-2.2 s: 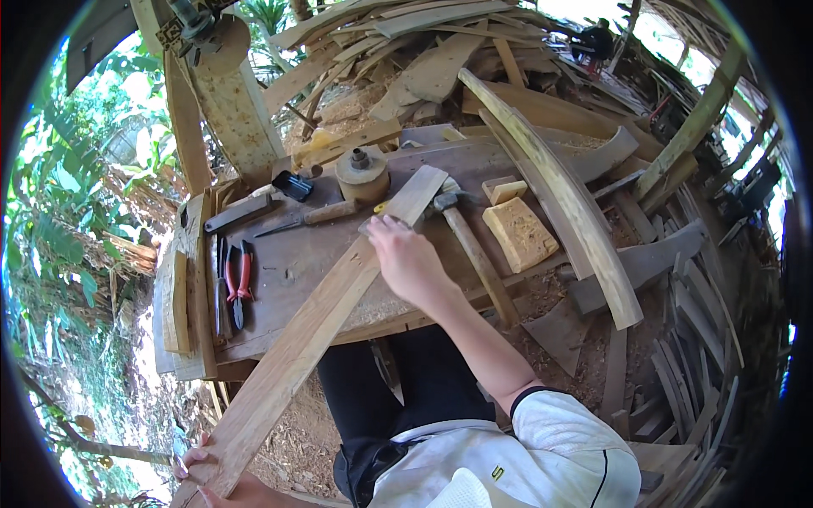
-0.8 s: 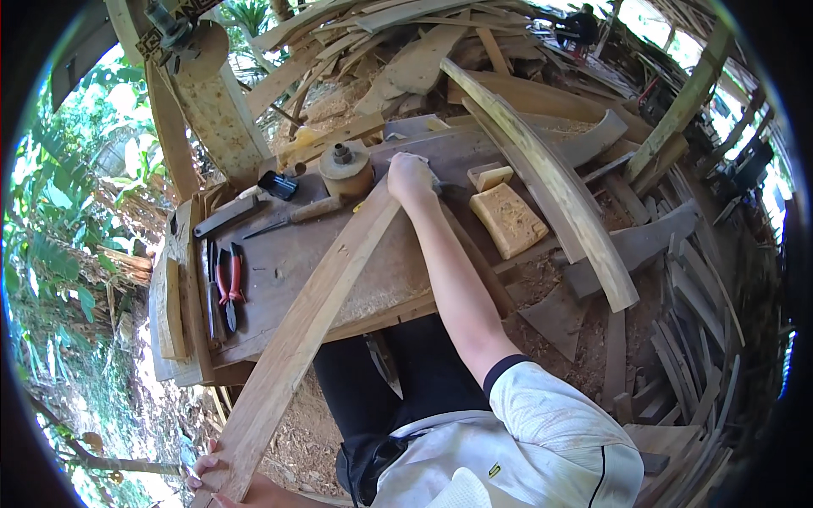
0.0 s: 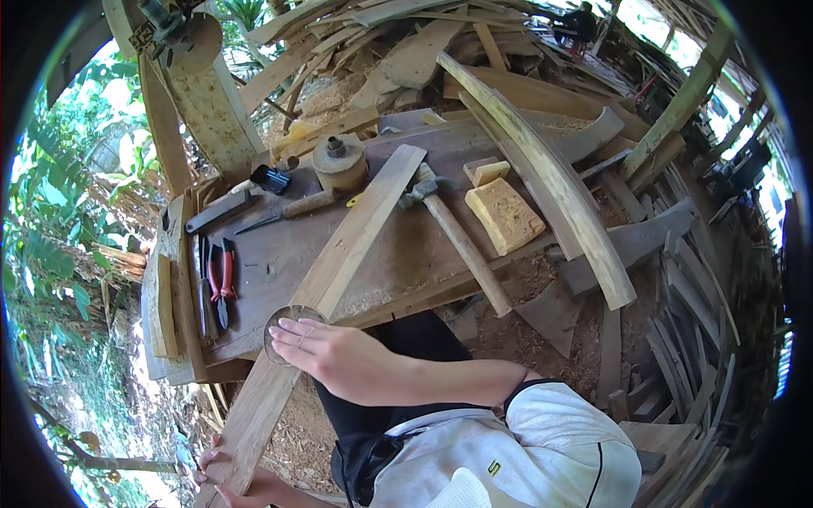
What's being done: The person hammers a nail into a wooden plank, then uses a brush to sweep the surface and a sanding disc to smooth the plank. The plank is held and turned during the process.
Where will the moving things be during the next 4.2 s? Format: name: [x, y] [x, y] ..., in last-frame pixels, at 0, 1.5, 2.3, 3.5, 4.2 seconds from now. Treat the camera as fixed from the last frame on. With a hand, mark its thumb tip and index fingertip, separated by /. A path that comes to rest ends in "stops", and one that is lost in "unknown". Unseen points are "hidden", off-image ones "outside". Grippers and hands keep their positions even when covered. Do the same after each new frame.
long flat wooden plank: [309, 305] [330, 291] [314, 298] [325, 296] [295, 316]
round sanding disc: [293, 335] [310, 359] [278, 401] [288, 367] [343, 203]
left hand: [217, 483]/[201, 468] [273, 496]/[236, 415] [230, 495]/[232, 449] [224, 495]/[226, 422] outside/[197, 472]
right hand: [311, 345]/[285, 325] [318, 393]/[288, 379] [288, 441]/[255, 424] [309, 358]/[279, 341] [344, 233]/[332, 215]

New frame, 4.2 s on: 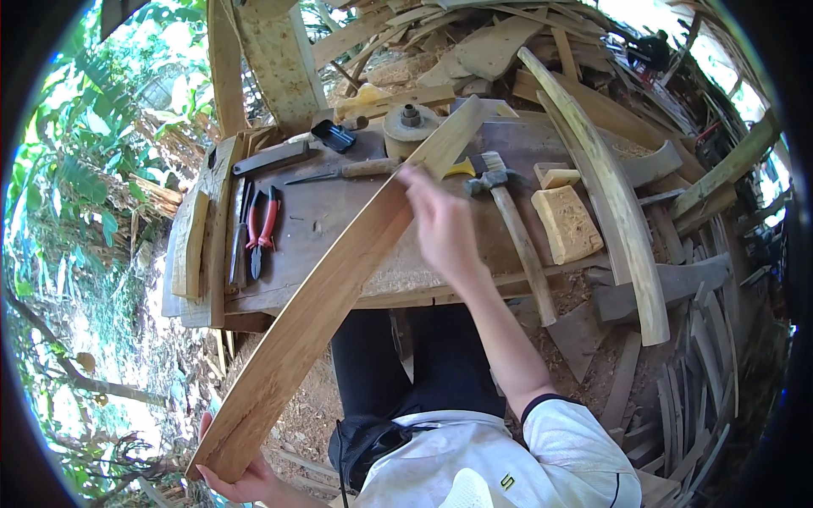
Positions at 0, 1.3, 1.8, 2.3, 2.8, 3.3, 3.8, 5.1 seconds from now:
long flat wooden plank: [333, 279] [319, 311] [316, 315] [317, 311] [314, 320] [313, 311] [317, 304] [328, 311]
round sanding disc: [414, 173] [307, 276] [317, 240] [305, 261] [299, 273] [331, 220] [404, 169] [382, 221]
left hand: [190, 460]/[189, 418] [193, 493]/[188, 454] [198, 491]/[194, 455] [197, 474]/[193, 451] [203, 482]/[201, 445] [194, 496]/[198, 448] [188, 496]/[190, 444] [198, 507]/[179, 464]
right hand: [408, 204]/[399, 183] [328, 283]/[308, 276] [309, 283]/[295, 274] [294, 309]/[279, 294] [309, 300]/[289, 287] [351, 228]/[342, 213] [388, 190]/[380, 178] [377, 248]/[362, 231]

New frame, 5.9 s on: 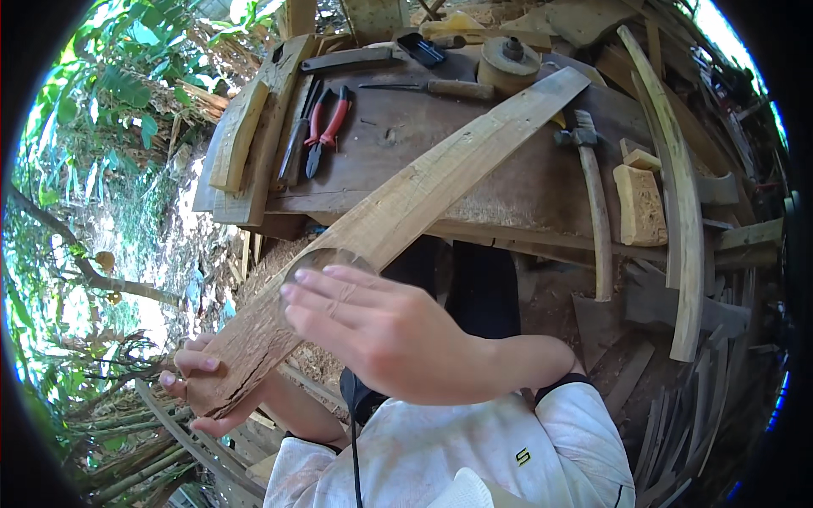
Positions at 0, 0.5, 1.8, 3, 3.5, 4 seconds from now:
long flat wooden plank: [379, 229] [376, 233] [367, 239] [370, 221] [326, 254] [330, 249]
round sanding disc: [327, 282] [295, 311] [468, 125] [539, 99] [491, 126] [526, 100]
left hand: [194, 436]/[171, 376] [201, 437]/[175, 381] [197, 444]/[164, 386] [178, 437]/[145, 386] [140, 467]/[119, 431] [144, 464]/[124, 430]
right hand: [347, 302]/[316, 281] [289, 371]/[266, 340] [447, 165]/[438, 145] [523, 100]/[524, 95] [498, 128]/[491, 121] [515, 106]/[513, 104]

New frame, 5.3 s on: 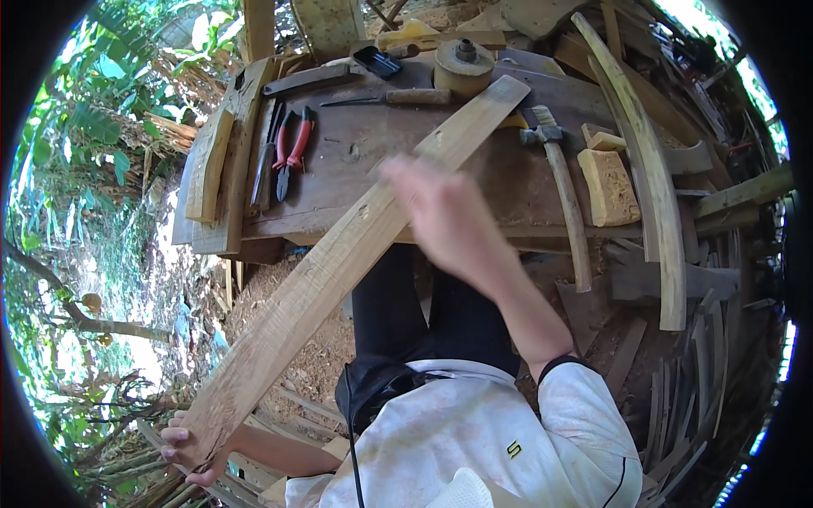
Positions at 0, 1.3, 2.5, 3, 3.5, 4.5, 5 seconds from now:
long flat wooden plank: [337, 259] [383, 208] [356, 239] [338, 243] [320, 256] [351, 215] [344, 233]
round sanding disc: [400, 169] [351, 221] [390, 188] [462, 107] [455, 118] [334, 234] [372, 189]
left hand: [190, 480]/[166, 446] [260, 415]/[215, 349] [208, 468]/[182, 419] [174, 476]/[152, 436] [163, 479]/[148, 447] [171, 456]/[155, 424] [192, 430]/[178, 390]
right hand: [400, 198]/[385, 178] [356, 268]/[330, 244] [414, 190]/[392, 167] [454, 127]/[452, 114] [470, 118]/[467, 109] [338, 285]/[314, 256] [367, 236]/[342, 207]

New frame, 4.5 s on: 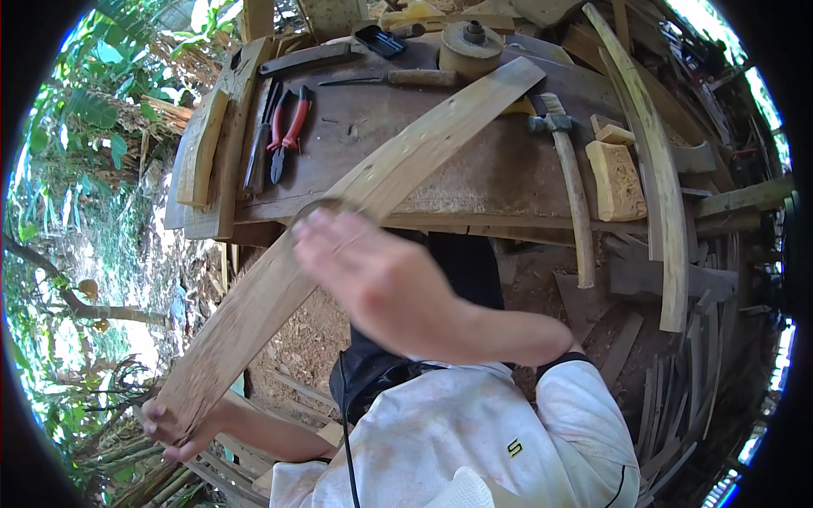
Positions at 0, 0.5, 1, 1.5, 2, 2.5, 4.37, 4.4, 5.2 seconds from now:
long flat wooden plank: [346, 201] [338, 219] [347, 212] [346, 210] [353, 211] [364, 195] [392, 176] [377, 197] [382, 227]
round sanding disc: [327, 222] [367, 174] [385, 161] [366, 198] [381, 140] [259, 253] [317, 217] [299, 246] [378, 178]
left hand: [166, 452]/[149, 420] [185, 426]/[170, 385] [196, 421]/[164, 364] [199, 425]/[167, 370] [196, 406]/[158, 364] [197, 424]/[150, 382] [245, 364]/[229, 351] [248, 357]/[233, 347] [293, 354]/[265, 347]
right hand: [330, 276]/[306, 245] [361, 224]/[335, 193] [371, 210]/[353, 182] [385, 214]/[364, 189] [364, 187]/[351, 164] [279, 257]/[293, 255] [358, 231]/[340, 208] [327, 286]/[304, 263] [362, 242]/[343, 216]

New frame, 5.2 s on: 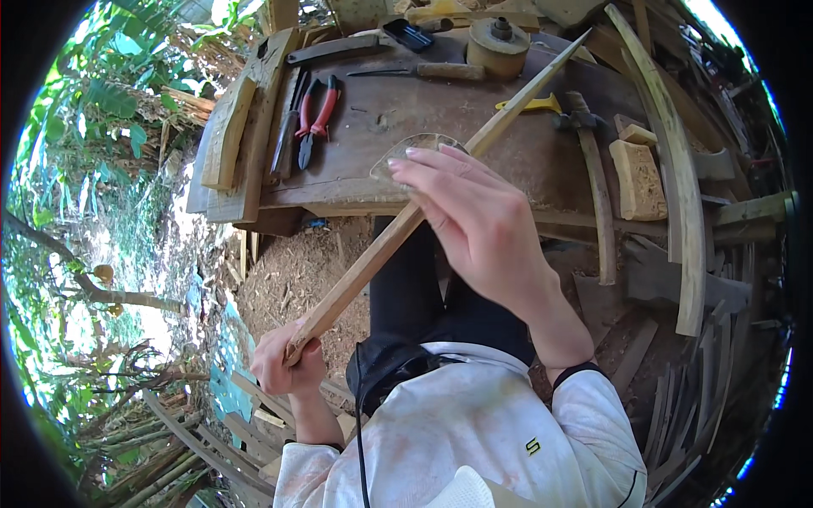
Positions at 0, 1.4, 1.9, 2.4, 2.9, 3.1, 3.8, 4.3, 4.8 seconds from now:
long flat wooden plank: [413, 213] [400, 170] [451, 144] [403, 132] [396, 131] [406, 126] [421, 126] [393, 116] [343, 171]
round sanding disc: [417, 160] [497, 61] [505, 56] [515, 43] [521, 35] [485, 45] [568, 30] [541, 26] [531, 39]
left hand: [316, 336]/[286, 328] [218, 367]/[202, 341] [252, 371]/[233, 308] [216, 336]/[206, 281] [197, 305]/[192, 278] [193, 315]/[190, 285] [194, 313]/[189, 281] [144, 316]/[161, 264] [97, 428]/[83, 381]
right hand: [397, 223]/[380, 195] [502, 92]/[493, 76] [501, 75]/[493, 60] [517, 40]/[516, 42] [511, 52]/[497, 41] [498, 57]/[482, 41] [546, 26]/[543, 30] [539, 23]/[536, 25] [544, 47]/[538, 40]

